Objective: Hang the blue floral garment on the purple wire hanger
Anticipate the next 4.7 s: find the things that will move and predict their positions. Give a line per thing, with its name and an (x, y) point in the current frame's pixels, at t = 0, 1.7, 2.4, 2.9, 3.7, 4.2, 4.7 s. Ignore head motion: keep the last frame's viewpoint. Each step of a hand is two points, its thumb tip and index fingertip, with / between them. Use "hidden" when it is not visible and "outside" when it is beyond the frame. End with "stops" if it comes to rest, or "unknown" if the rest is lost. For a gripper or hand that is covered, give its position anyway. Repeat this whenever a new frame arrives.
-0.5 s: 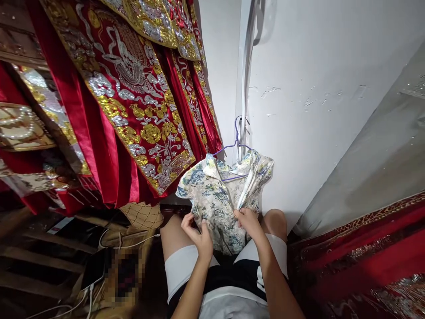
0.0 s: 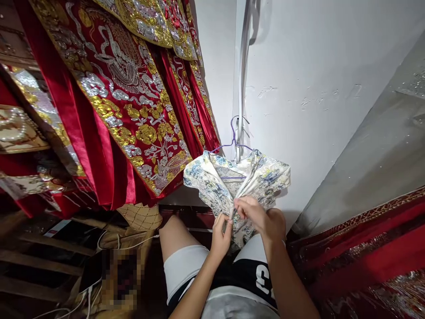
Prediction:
blue floral garment: (236, 191) (240, 199) (241, 231) (231, 205) (231, 196) (242, 191) hidden
left hand: (231, 220)/(231, 226) (204, 188)/(205, 195) (231, 211)/(229, 222) (199, 193)/(198, 194) (200, 163)/(201, 163) unknown
right hand: (231, 199)/(236, 210) (234, 206)/(238, 220) (240, 213)/(238, 214) (256, 175)/(256, 179) (271, 169)/(272, 156) (286, 163)/(281, 168) unknown

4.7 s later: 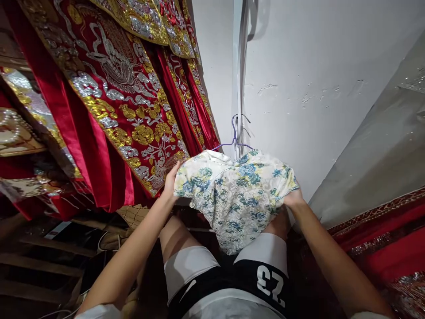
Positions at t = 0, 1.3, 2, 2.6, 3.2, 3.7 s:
blue floral garment: hidden (220, 196) (229, 194) (233, 191) (237, 192) (239, 199)
purple wire hanger: hidden (247, 158) (237, 154) stops

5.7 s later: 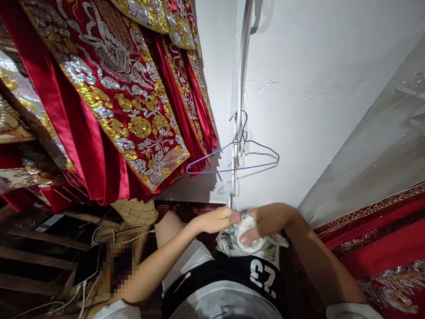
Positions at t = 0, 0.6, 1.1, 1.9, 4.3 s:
blue floral garment: (244, 239) (223, 204) (235, 206) (253, 197) (220, 193)
purple wire hanger: (235, 154) (235, 154) (255, 161) (243, 151) (233, 155)
left hand: (241, 216)/(238, 229) (190, 192)/(192, 196) (204, 162)/(214, 157) (204, 153)/(203, 152) unknown
right hand: (244, 233)/(250, 226) (253, 176)/(250, 179) (270, 188)/(272, 167) (285, 154)/(269, 161) (228, 197)/(229, 207)

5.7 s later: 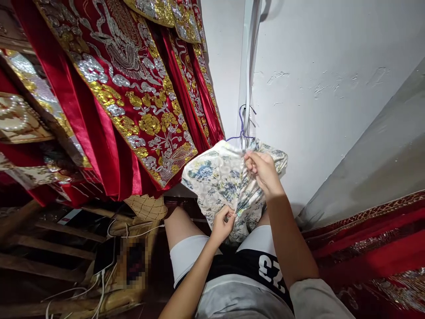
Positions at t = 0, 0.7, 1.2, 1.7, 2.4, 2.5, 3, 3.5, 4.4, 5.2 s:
blue floral garment: (232, 186) (240, 192) (238, 192) (252, 224) (232, 206) (234, 203) (237, 201) (237, 198) (251, 188) (200, 252)
purple wire hanger: (240, 140) (240, 140) (240, 140) (240, 140) (240, 140) (240, 140) (254, 153) (249, 152) (244, 145) (207, 210)
left hand: (236, 214)/(234, 219) (238, 149)/(240, 150) (200, 182)/(205, 185) (262, 207)/(263, 204) (204, 202)/(201, 208) (197, 201)/(194, 205) (201, 167)/(199, 171) (209, 151)/(215, 149) (211, 147)/(209, 150) (229, 168)/(238, 182)
right hand: (245, 149)/(246, 160) (245, 163)/(245, 174) (237, 206)/(240, 217) (258, 187)/(244, 200) (250, 166)/(245, 164) (254, 170)/(248, 169) (258, 173)/(254, 174) (264, 181)/(269, 158) (300, 149)/(280, 158) (235, 196)/(243, 170)

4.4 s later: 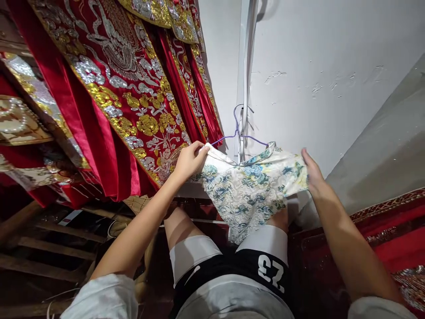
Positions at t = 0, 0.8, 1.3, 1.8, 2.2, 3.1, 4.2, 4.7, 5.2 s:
blue floral garment: (250, 188) (198, 253) (202, 239) (239, 178) (223, 185) (237, 180) (232, 190) (242, 182) (240, 187)
purple wire hanger: (242, 145) (204, 211) (210, 202) (266, 135) (228, 140) (253, 135) (243, 147) stops
left hand: (209, 148)/(208, 151) (227, 168)/(236, 183) (234, 165)/(241, 169) unknown
right hand: (297, 149)/(278, 158) (233, 197)/(241, 171) (238, 203)/(241, 180) (276, 164)/(290, 147) (252, 162)/(257, 141) (265, 161)/(278, 142) (236, 207)/(238, 220) (237, 212)/(239, 222) (252, 151)/(249, 159)

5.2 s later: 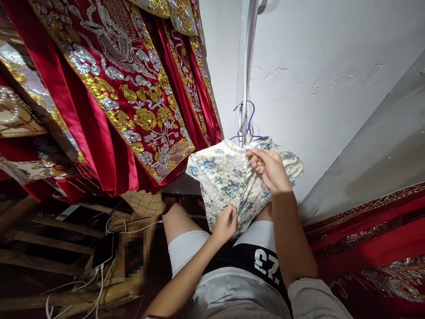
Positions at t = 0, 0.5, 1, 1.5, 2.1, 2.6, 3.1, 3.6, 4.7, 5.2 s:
blue floral garment: (238, 183) (242, 189) (240, 182) (248, 214) (243, 209) (234, 200) (239, 198) (250, 192) (251, 194) (255, 189)
purple wire hanger: (243, 138) (243, 138) (243, 138) (243, 138) (243, 138) (243, 138) (262, 152) (253, 148) (251, 149) (245, 143)
left hand: (238, 215)/(237, 216) (248, 154)/(252, 156) (183, 169)/(185, 176) (249, 202)/(249, 207) (228, 202)/(218, 206) (193, 185)/(191, 190) (207, 153)/(217, 148) (206, 145)/(207, 146) (203, 149)/(209, 149) (216, 148)/(218, 146)
right hand: (250, 148)/(248, 155) (248, 155)/(246, 163) (240, 203)/(239, 212) (251, 186)/(234, 194) (251, 183)/(247, 185) (259, 174)/(256, 175) (273, 184)/(268, 164) (290, 178)/(291, 182) (305, 187)/(298, 175) unknown

